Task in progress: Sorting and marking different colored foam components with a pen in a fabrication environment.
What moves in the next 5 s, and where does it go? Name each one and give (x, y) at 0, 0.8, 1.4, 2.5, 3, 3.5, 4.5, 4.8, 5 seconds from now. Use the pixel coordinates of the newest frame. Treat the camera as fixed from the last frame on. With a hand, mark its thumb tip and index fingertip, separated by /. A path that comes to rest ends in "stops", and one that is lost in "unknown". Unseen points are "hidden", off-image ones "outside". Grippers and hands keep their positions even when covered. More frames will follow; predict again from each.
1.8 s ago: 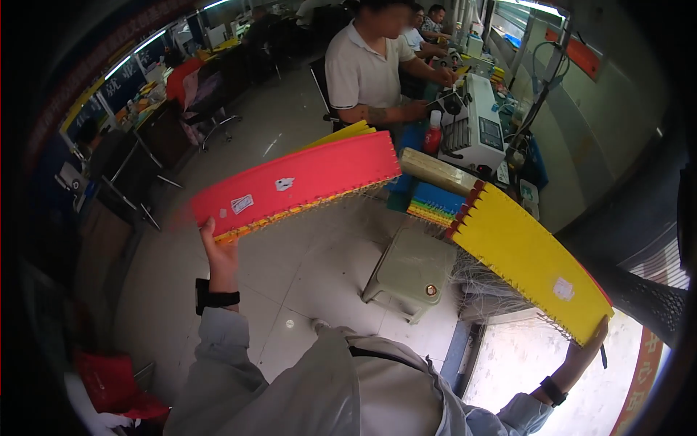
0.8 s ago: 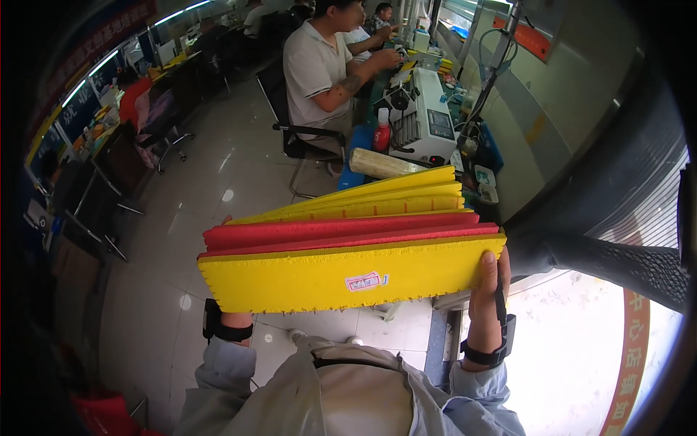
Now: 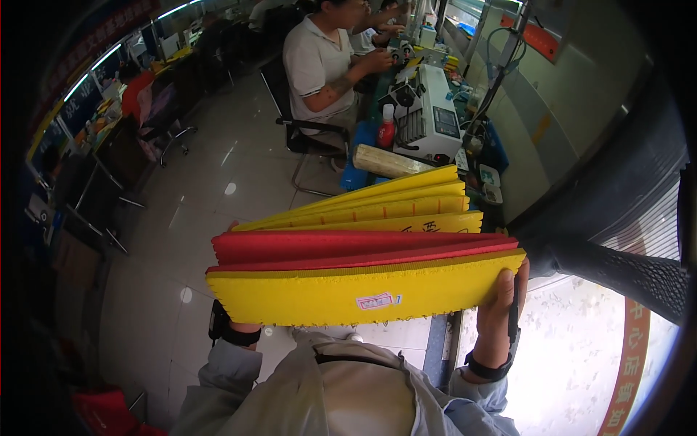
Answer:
yellow and red foam board stack: (368, 292) (394, 340) (390, 349) (400, 279) (410, 280) (415, 307) (418, 368) (423, 379) (426, 381)
red foam board with stickers: (359, 244) (361, 300) (373, 312) (371, 233) (377, 234) (382, 258) (401, 344) (407, 353) (410, 357)
yellow foam board with black handwriting: (365, 225) (372, 271) (387, 294) hidden hidden hidden (399, 279) (402, 276) (396, 273)
yellow foam boards with red lines: (357, 203) (368, 252) (383, 277) hidden hidden (444, 241) (390, 233) (397, 232) (392, 228)
black marker pen: (513, 314) (516, 326) (516, 334) (527, 286) (539, 291) (551, 304) (553, 307) (557, 311) (560, 314)
left hand: (224, 272)/(239, 229) (274, 309)/(268, 261) (285, 321)/(284, 283) (292, 246)/(327, 242) (291, 243)/(319, 229) (304, 262)/(308, 233) (281, 275)/(273, 228) (275, 269)/(274, 224) (275, 269)/(271, 224)
right hand: (512, 270)/(506, 250) (511, 292)/(509, 264) (495, 320)/(493, 294) (507, 261)/(491, 257) (521, 265)/(503, 258) (535, 279)/(518, 263) (550, 322)/(548, 292) (554, 330)/(551, 300) (551, 333)/(555, 308)

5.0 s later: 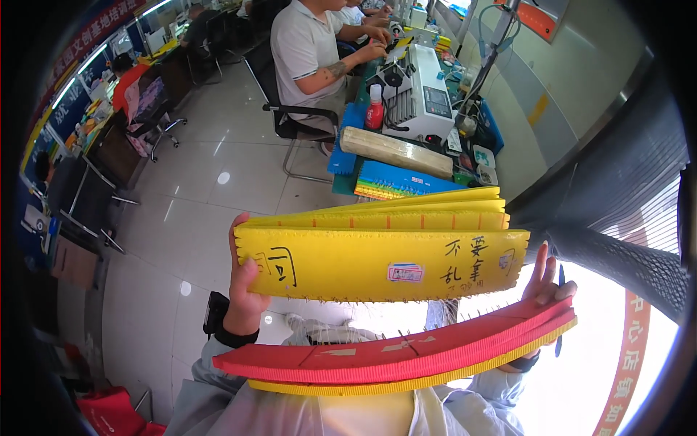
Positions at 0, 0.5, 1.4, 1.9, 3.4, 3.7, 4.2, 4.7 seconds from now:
yellow and red foam board stack: (414, 379) (429, 379) (460, 355) (469, 346) (389, 244) (384, 232) (373, 295) (365, 281)
red foam board with stickers: (397, 353) (412, 355) (453, 333) (463, 322) (412, 195) (405, 184) (368, 275) (358, 271)
yellow foam board with black handwriting: (381, 264) (369, 243) (289, 191) (258, 160) (158, 162) (154, 167) (160, 185) (151, 228)
orange foam board with black lines: hidden hidden hidden (273, 187) (178, 181) (174, 184) (177, 198) (169, 249)
yellow foam boards with red lines: (376, 215) (364, 193) (306, 140) hidden hidden hidden hidden (199, 180)
black marker pen: (560, 311) (569, 319) (581, 315) (577, 313) (499, 345) (503, 331) (460, 318) (421, 297)
left hand: (251, 263)/(248, 215) (235, 252)/(235, 211) (169, 229)/(180, 211) (158, 232)/(171, 216) (115, 261)/(122, 244) (115, 266)/(122, 250) (117, 268)/(123, 256) (114, 295)/(110, 284)
right hand: (549, 331)/(554, 304) (564, 340)/(569, 310) (587, 317)/(585, 301) (580, 316)/(580, 288) (506, 309)/(492, 291) (508, 294)/(490, 275) (448, 300)/(441, 295) (415, 286)/(412, 287)

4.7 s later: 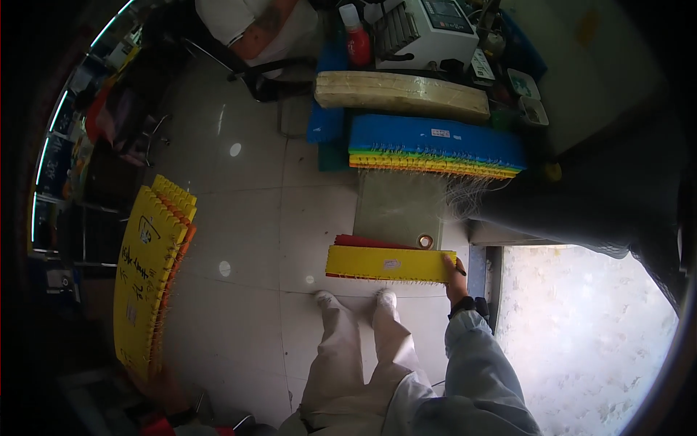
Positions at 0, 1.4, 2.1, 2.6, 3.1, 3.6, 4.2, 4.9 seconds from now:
yellow and red foam board stack: (390, 263) (400, 244) (400, 244) hidden hidden hidden hidden hidden
red foam board with stickers: (383, 242) (384, 220) hidden hidden hidden hidden hidden hidden
yellow foam board with black handwriting: (144, 278) (199, 310) (208, 338) (250, 405) (254, 426) (264, 417) (279, 408) (285, 402)
yellow foam boards with red lines: (172, 202) (205, 229) (172, 281) (206, 359) (202, 381) (216, 367) (236, 351) (247, 344)
black marker pen: (458, 269) (465, 275) (544, 373) outside outside outside outside outside
left hand: (138, 362)/(131, 350) (147, 392)/(144, 372) (134, 398)/(118, 361) (148, 423)/(122, 368) outside/(116, 380) outside/(109, 370) (144, 430)/(109, 360) (145, 431)/(109, 358)
right hand: (451, 258)/(448, 256) (456, 268)/(468, 268) (552, 337)/(538, 310) outside outside outside outside outside

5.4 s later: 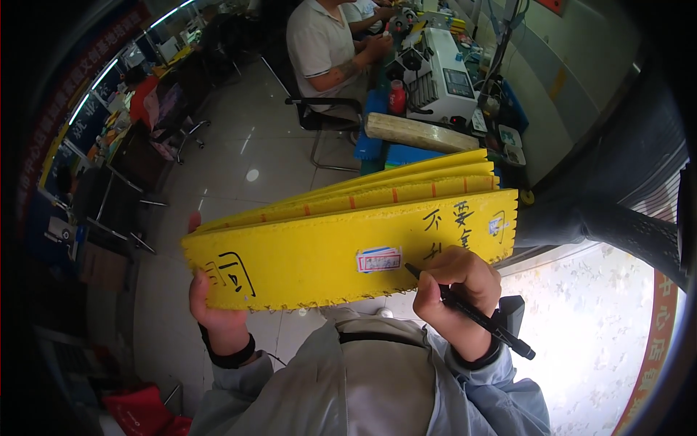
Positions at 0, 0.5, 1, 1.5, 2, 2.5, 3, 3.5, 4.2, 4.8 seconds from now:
yellow foam board with black handwriting: (353, 251) (353, 245) (352, 239) (360, 234) (369, 239) (360, 235) (354, 229) (360, 225) (426, 200) (540, 183)
orange foam board with black lines: hidden hidden hidden hidden hidden hidden hidden hidden (222, 235) (191, 230)
yellow foam boards with red lines: (353, 193) (352, 187) (352, 182) (374, 180) (380, 184) (394, 186) (398, 184) (404, 183) (213, 202) (189, 176)
black marker pen: (470, 311) (464, 315) (533, 304) (527, 259) (547, 265) (541, 271) (541, 267) (546, 265) (574, 274) (605, 301)
right hand: (415, 279)/(433, 282) (408, 281)/(426, 282) (536, 248)/(520, 225) (509, 211)/(511, 199) (530, 228)/(524, 202) (523, 223)/(505, 202) (519, 217)/(502, 202) (525, 218)/(504, 203) (567, 228)/(550, 208) (605, 257)/(597, 239)

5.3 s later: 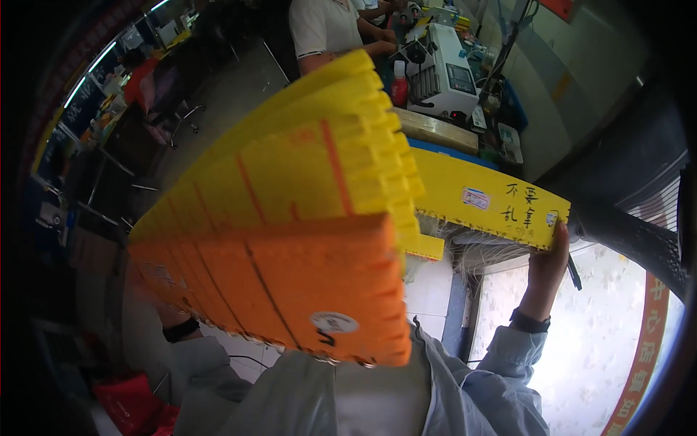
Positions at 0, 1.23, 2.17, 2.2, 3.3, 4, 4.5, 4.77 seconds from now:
yellow foam board with black handwriting: (468, 194) (348, 175) (364, 170) (364, 170) (375, 165) stops
orange foam board with black lines: (256, 289) (342, 265) (357, 247) (356, 247) (367, 246) stops
yellow foam boards with red lines: (283, 169) (332, 209) (353, 194) (353, 194) (363, 193) stops
black marker pen: (573, 270) (531, 240) (476, 293) (475, 293) (481, 286) (482, 287) (558, 276) (542, 295)
left hand: (131, 268)/(143, 245) (194, 271)/(209, 231) (204, 260)/(217, 222) (204, 260)/(218, 222) (215, 259)/(225, 214) (215, 259)/(225, 213) (212, 252)/(223, 213) (211, 251)/(223, 212)
right hand: (565, 227)/(554, 214) (505, 233)/(488, 222) (417, 264)/(432, 252) (416, 264)/(431, 253) (427, 256)/(437, 249) (429, 257)/(439, 251) (549, 247)/(547, 233) (507, 267)/(516, 256)

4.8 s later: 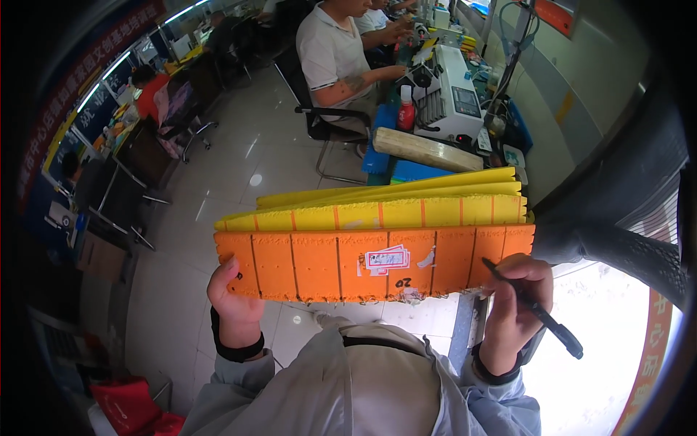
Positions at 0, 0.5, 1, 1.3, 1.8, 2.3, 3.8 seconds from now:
yellow foam board with black handwriting: (383, 190) (386, 195) (378, 196) (378, 189) (373, 177) (376, 184) (367, 200)
orange foam board with black lines: (375, 264) (375, 273) (368, 275) (370, 266) (368, 253) (370, 266) (360, 289)
yellow foam boards with red lines: (372, 214) (373, 222) (365, 225) (366, 216) (366, 205) (369, 217) (360, 238)
black marker pen: (533, 307) (478, 321) (469, 321) (520, 320) (532, 295) (550, 293) (561, 327)
left hand: (228, 265)/(240, 229) (222, 274)/(237, 238) (220, 283)/(230, 242) (222, 273)/(233, 235) (232, 265)/(242, 224) (226, 274)/(234, 231) (214, 258)/(244, 235)
right hand: (499, 282)/(507, 272) (425, 291)/(441, 284) (416, 290)/(432, 287) (502, 302)/(504, 276) (524, 251)/(539, 230) (546, 252)/(554, 235) (556, 275)/(543, 263)

